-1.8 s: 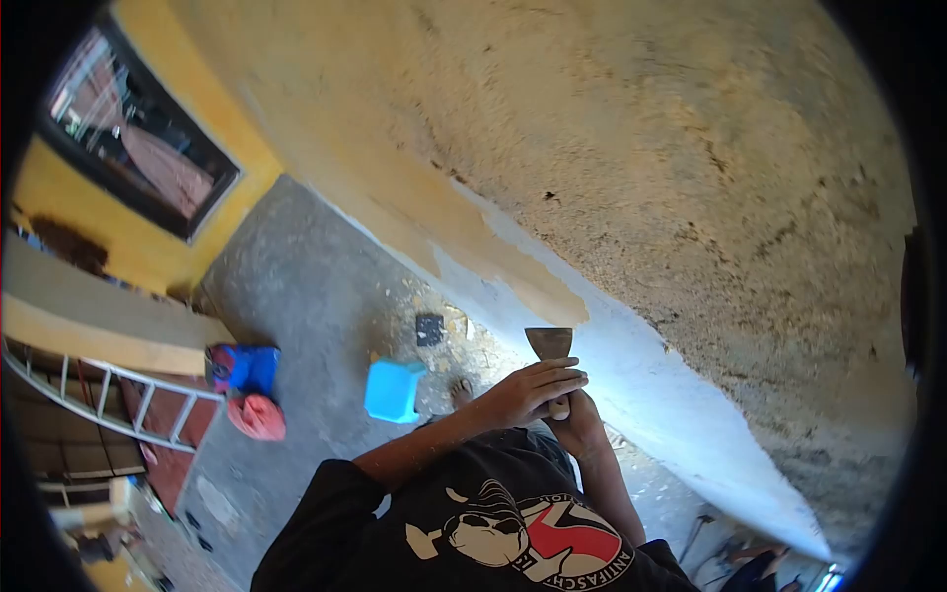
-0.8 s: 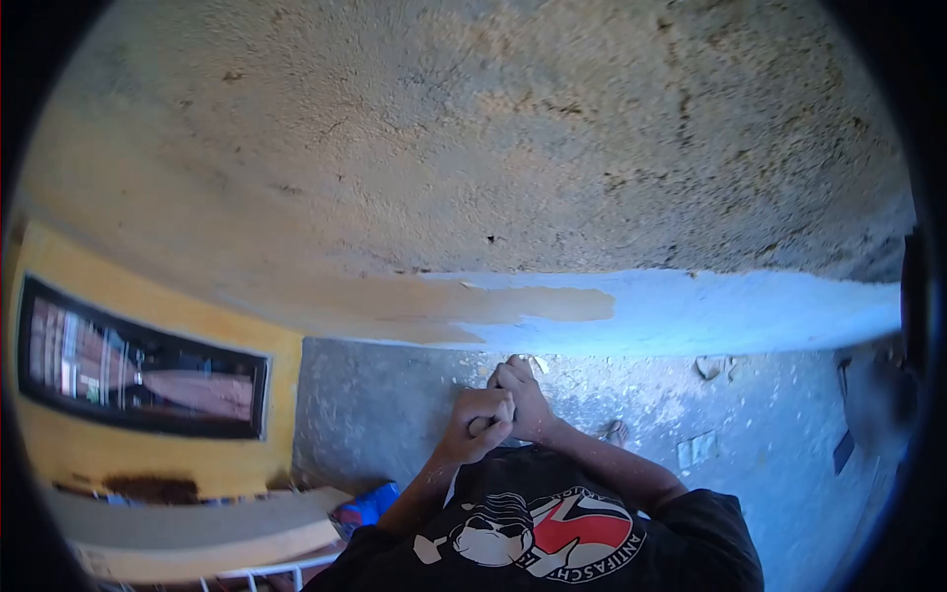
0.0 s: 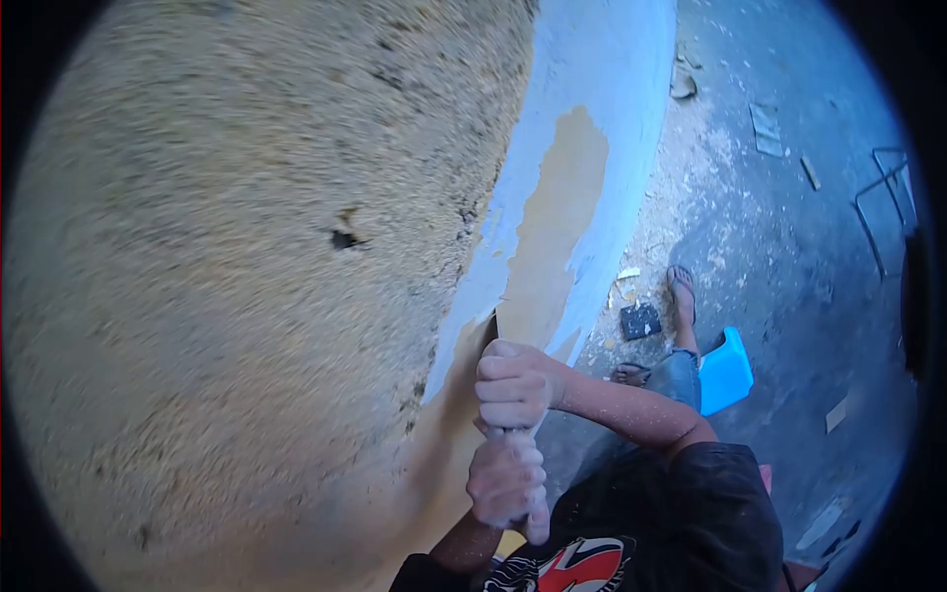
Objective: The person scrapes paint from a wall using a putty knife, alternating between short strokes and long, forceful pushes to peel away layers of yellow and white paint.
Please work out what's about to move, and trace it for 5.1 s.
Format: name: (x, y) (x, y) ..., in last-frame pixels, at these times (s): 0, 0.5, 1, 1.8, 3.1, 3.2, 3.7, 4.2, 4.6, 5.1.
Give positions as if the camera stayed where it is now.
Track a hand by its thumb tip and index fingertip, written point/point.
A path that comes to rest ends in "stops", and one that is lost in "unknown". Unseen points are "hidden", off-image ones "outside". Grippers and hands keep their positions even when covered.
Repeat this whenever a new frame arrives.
metal putty knife: (494, 332) (523, 285) (516, 319) (529, 295) (512, 297) (506, 296) (521, 267) (537, 233) (532, 231) (541, 206)
left hand: (544, 496)/(534, 485) (553, 444)/(535, 440) (599, 456)/(578, 454) (588, 454)/(570, 431) (564, 509)/(547, 470) (555, 509)/(541, 473) (588, 435)/(574, 437) (592, 466)/(571, 428) (595, 388)/(565, 408) (631, 376)/(592, 381)
right hand: (482, 419)/(505, 408) (522, 353)/(526, 352) (527, 383)/(533, 381) (528, 368)/(534, 362) (516, 380)/(520, 381) (499, 387)/(507, 377) (530, 356)/(542, 344) (524, 343)/(540, 329) (515, 344)/(533, 321) (525, 328)/(542, 302)

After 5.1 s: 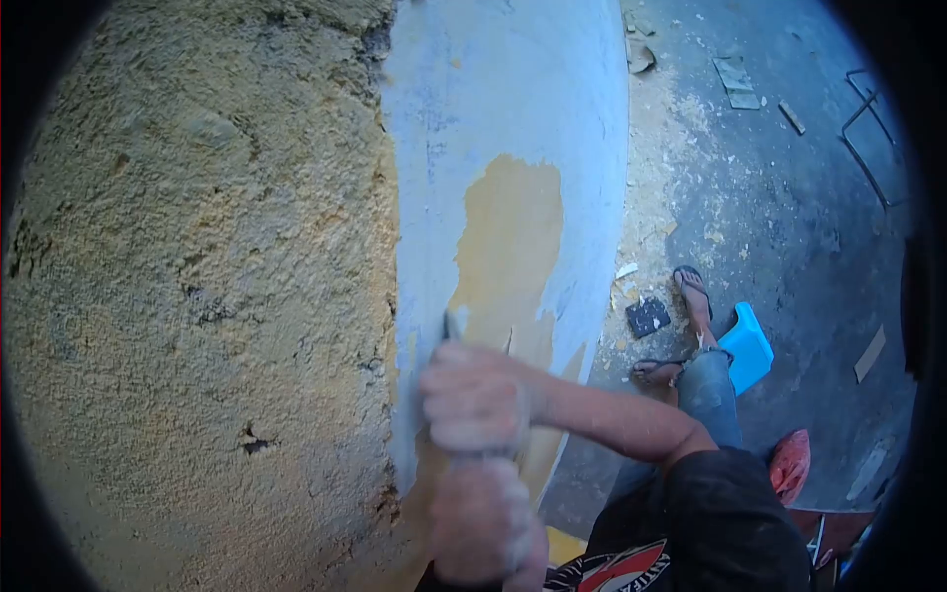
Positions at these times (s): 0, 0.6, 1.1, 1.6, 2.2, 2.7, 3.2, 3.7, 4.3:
metal putty knife: (451, 330) (476, 289) (465, 296) (471, 293) (469, 309) (464, 350) (474, 375) (471, 383) (501, 358)
left hand: (532, 536)/(516, 515) (546, 523)/(519, 504) (563, 537)/(534, 514) (588, 539)/(524, 528) (547, 499)/(522, 506) (506, 501)/(503, 535) (514, 521)/(512, 523) (532, 540)/(522, 514) (572, 509)/(543, 508)
right hand: (462, 450)/(473, 426) (481, 395)/(482, 386) (477, 414)/(486, 413) (481, 421)/(489, 411) (482, 418)/(494, 399) (477, 454)/(485, 435) (476, 465)/(478, 449) (475, 487)/(485, 468) (495, 448)/(504, 427)

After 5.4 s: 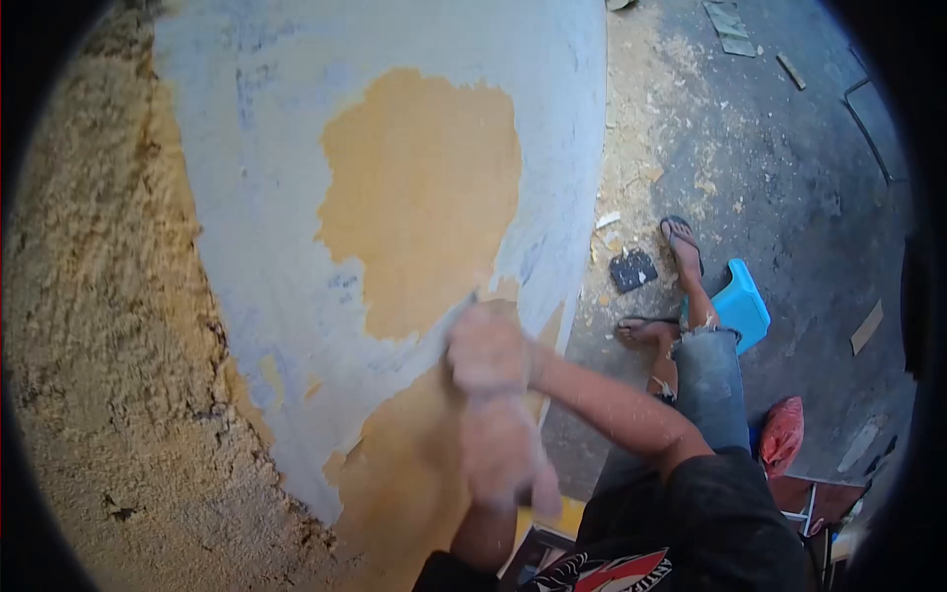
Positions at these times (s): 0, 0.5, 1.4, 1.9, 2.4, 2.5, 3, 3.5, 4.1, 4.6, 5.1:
metal putty knife: (475, 300) (467, 335) (412, 346) (418, 347) (430, 335) (431, 337) (459, 302) (454, 305) (490, 267) (455, 303) (481, 281)
left hand: (538, 442)/(523, 455) (494, 453)/(493, 489) outside/(472, 582) outside/(483, 557) (518, 586)/(488, 546) (528, 571)/(495, 545) (522, 539)/(501, 508) (524, 511)/(503, 507) (553, 434)/(530, 449) (560, 467)/(525, 482) (587, 455)/(557, 438)
right hand: (472, 394)/(485, 375) (491, 426)/(494, 414) (424, 491)/(434, 468) (442, 464)/(450, 447) (443, 447)/(452, 423) (436, 455)/(450, 431) (456, 421)/(464, 403) (463, 419)/(469, 400) (483, 384)/(492, 363) (485, 358)/(490, 354) (506, 370)/(512, 356)

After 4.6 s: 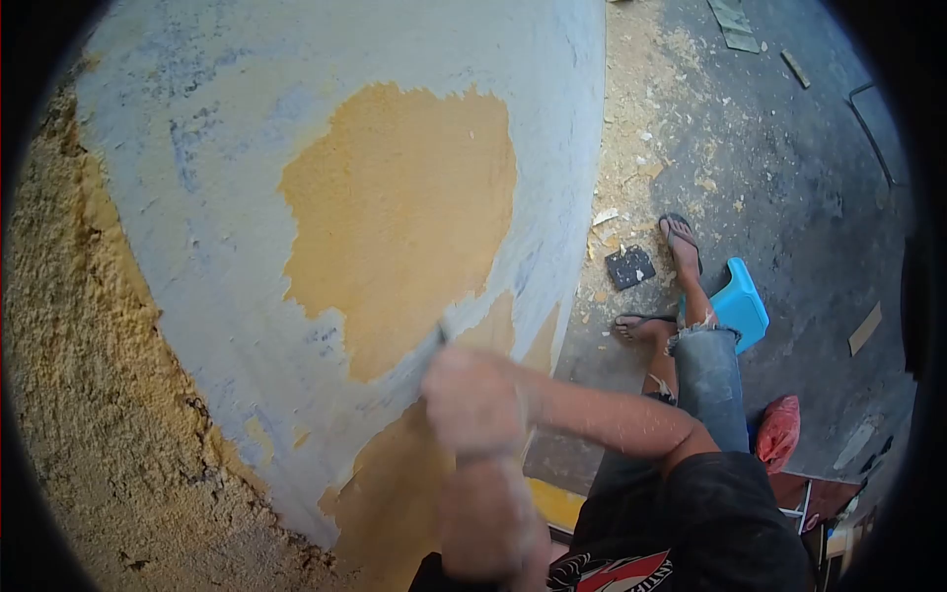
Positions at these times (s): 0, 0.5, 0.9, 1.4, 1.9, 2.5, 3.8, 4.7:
metal putty knife: (444, 336) (472, 310) (485, 303) (477, 304) (593, 329) (596, 470) (452, 371) (449, 359)
left hand: (549, 509)/(515, 516) (575, 499)/(548, 473) (570, 511)/(537, 490) (574, 486)/(548, 482) (667, 412)/(637, 422) (639, 559)/(643, 552) (476, 384)/(500, 367) (468, 360)/(492, 350)
right hand: (477, 386)/(481, 385) (498, 398)/(504, 385) (498, 404)/(501, 392) (496, 394)/(507, 375) (579, 351)/(582, 302) (607, 475)/(598, 490) (488, 426)/(489, 461) (489, 399)/(486, 448)

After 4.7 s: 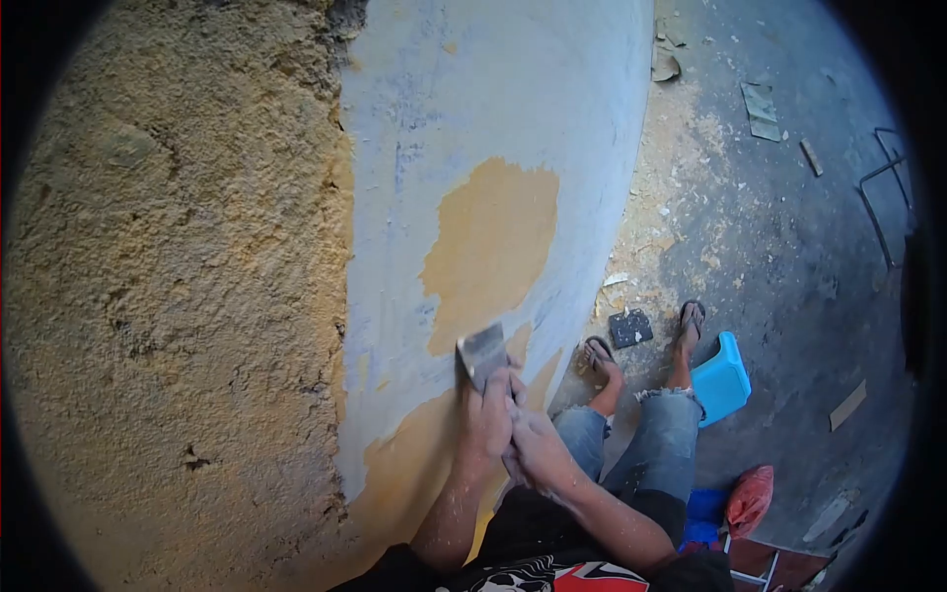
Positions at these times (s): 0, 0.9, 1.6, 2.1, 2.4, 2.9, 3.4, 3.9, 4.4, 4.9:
metal putty knife: (485, 358) (499, 352) (504, 347) (510, 343) (512, 349) (517, 362) (521, 345) (521, 347) (524, 357) (541, 477)
left hand: (500, 362)/(517, 359) (516, 359)/(530, 356) (522, 356)/(534, 351) (525, 342)/(538, 339) (532, 355)/(543, 351) (533, 352)/(545, 342) (532, 327)/(547, 323) (533, 326)/(545, 323) (543, 345)/(553, 340) (504, 481)/(563, 461)
right hand: (511, 393)/(502, 432) (526, 387)/(520, 430) (531, 380)/(520, 419) (534, 366)/(525, 407) (542, 375)/(534, 416) (561, 384)/(557, 410) (548, 372)/(548, 364) (548, 368)/(546, 365) (555, 390)/(566, 399) (521, 587)/(499, 580)

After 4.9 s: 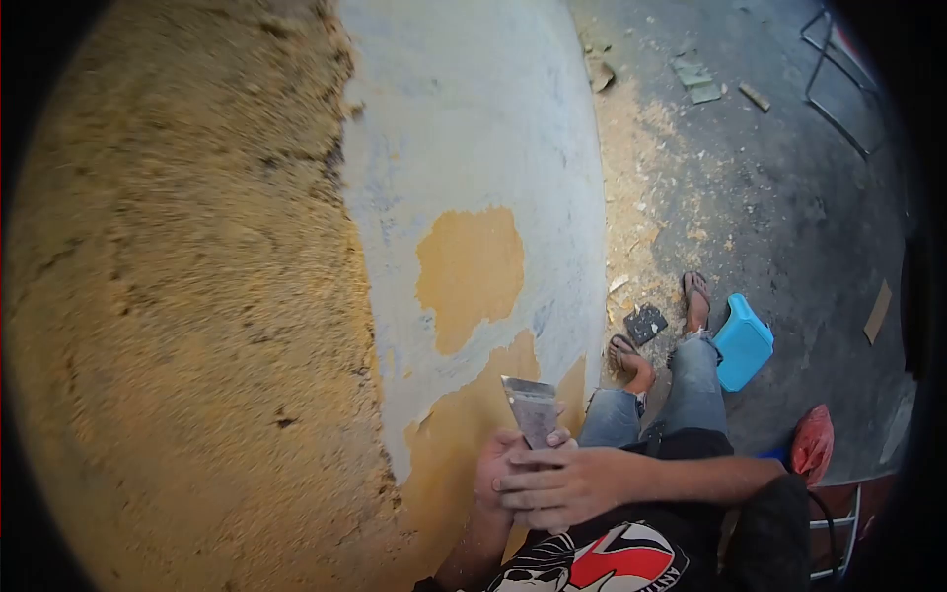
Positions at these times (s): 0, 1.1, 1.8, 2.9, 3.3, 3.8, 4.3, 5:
metal putty knife: (534, 414) (394, 266) (390, 276) (410, 284) (404, 285) (425, 264) (414, 255) (407, 226)
left hand: (510, 429)/(556, 406) (456, 425)/(448, 411) (443, 410)/(422, 429) (455, 404)/(430, 432) (456, 375)/(442, 409) (460, 347)/(441, 383) (465, 347)/(443, 386) (453, 293)/(435, 347)
right hand: (541, 516)/(517, 506) (366, 384)/(389, 367) (372, 390)/(389, 369) (398, 394)/(408, 373) (404, 388)/(418, 367) (405, 369)/(423, 353) (407, 368)/(417, 348) (393, 336)/(410, 316)

